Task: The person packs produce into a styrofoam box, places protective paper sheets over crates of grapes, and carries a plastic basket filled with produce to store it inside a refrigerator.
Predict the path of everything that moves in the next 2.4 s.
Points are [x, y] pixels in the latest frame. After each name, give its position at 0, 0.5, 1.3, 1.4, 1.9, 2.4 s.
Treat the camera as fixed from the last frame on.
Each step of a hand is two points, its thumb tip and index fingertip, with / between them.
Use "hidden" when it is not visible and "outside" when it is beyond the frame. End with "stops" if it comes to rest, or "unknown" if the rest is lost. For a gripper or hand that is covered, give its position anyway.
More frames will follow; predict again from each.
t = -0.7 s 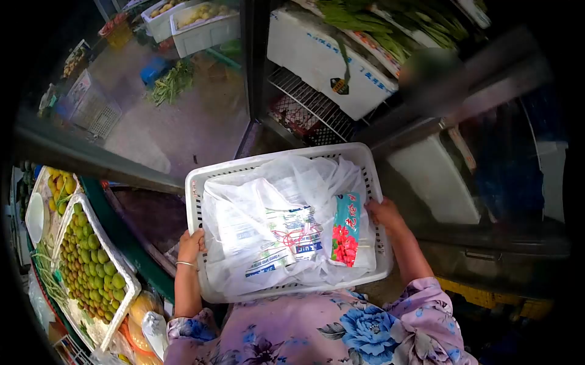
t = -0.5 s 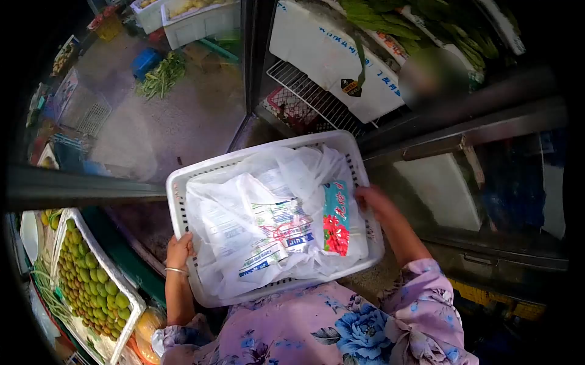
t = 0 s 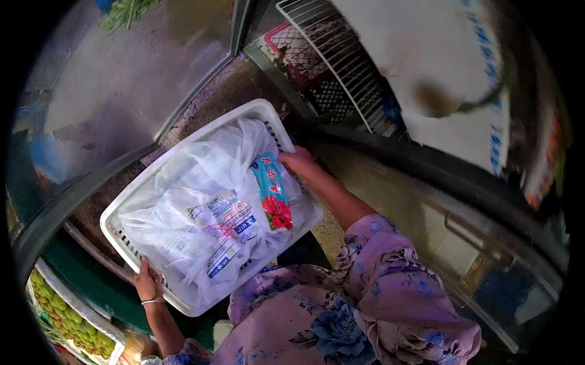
white plastic basket with bagged produce: [212, 208] [217, 205] [213, 204] [208, 211] [210, 221] [244, 197]
left hand: [145, 258]/[148, 270] [161, 251]/[163, 256] [157, 239]/[158, 245] [157, 247]/[157, 249] [164, 248]/[164, 249] [237, 210]/[233, 204]
right hand: [280, 159]/[281, 157] [284, 151]/[288, 145] [293, 236]/[291, 226] [264, 250]/[260, 243] [255, 254]/[254, 248] [249, 271]/[263, 259]

